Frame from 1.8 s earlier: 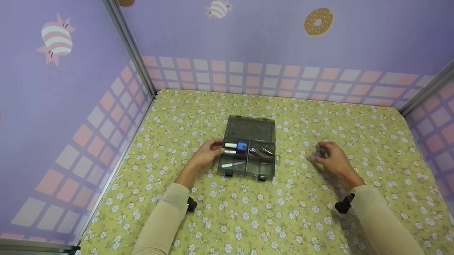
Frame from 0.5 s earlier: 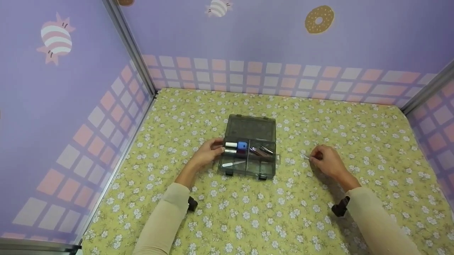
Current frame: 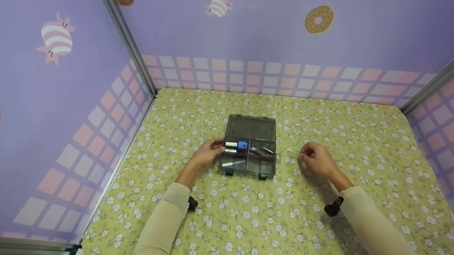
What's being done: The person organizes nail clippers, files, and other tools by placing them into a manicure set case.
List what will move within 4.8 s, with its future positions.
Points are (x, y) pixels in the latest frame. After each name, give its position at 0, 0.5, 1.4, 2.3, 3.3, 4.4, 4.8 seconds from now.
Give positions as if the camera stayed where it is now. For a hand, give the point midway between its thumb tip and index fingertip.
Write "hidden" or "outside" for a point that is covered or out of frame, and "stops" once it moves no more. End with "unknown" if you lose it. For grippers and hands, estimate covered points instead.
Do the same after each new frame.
shiny metal nail file: (299, 154) (278, 153) (257, 160) (256, 161) (260, 171) stops
right hand: (297, 152) (279, 152) (258, 157) (257, 159) (277, 148) (313, 152) (313, 153)

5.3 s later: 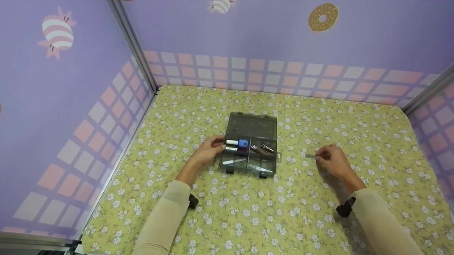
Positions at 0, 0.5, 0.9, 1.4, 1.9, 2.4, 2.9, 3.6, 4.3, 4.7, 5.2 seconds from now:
slim metal manicure tool: (314, 156) (313, 156) (309, 154) (289, 155) (266, 153) (260, 156) (258, 160) (260, 164) stops
right hand: (314, 153) (313, 154) (306, 149) (285, 150) (267, 151) (261, 155) (259, 156) (269, 153) (313, 150) (321, 155) (320, 160)

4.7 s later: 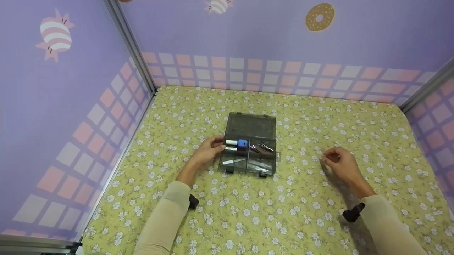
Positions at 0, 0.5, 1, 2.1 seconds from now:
flat gray nail file: hidden hidden (325, 161) (290, 157)
right hand: (320, 153) (320, 158) (320, 159) (289, 153)

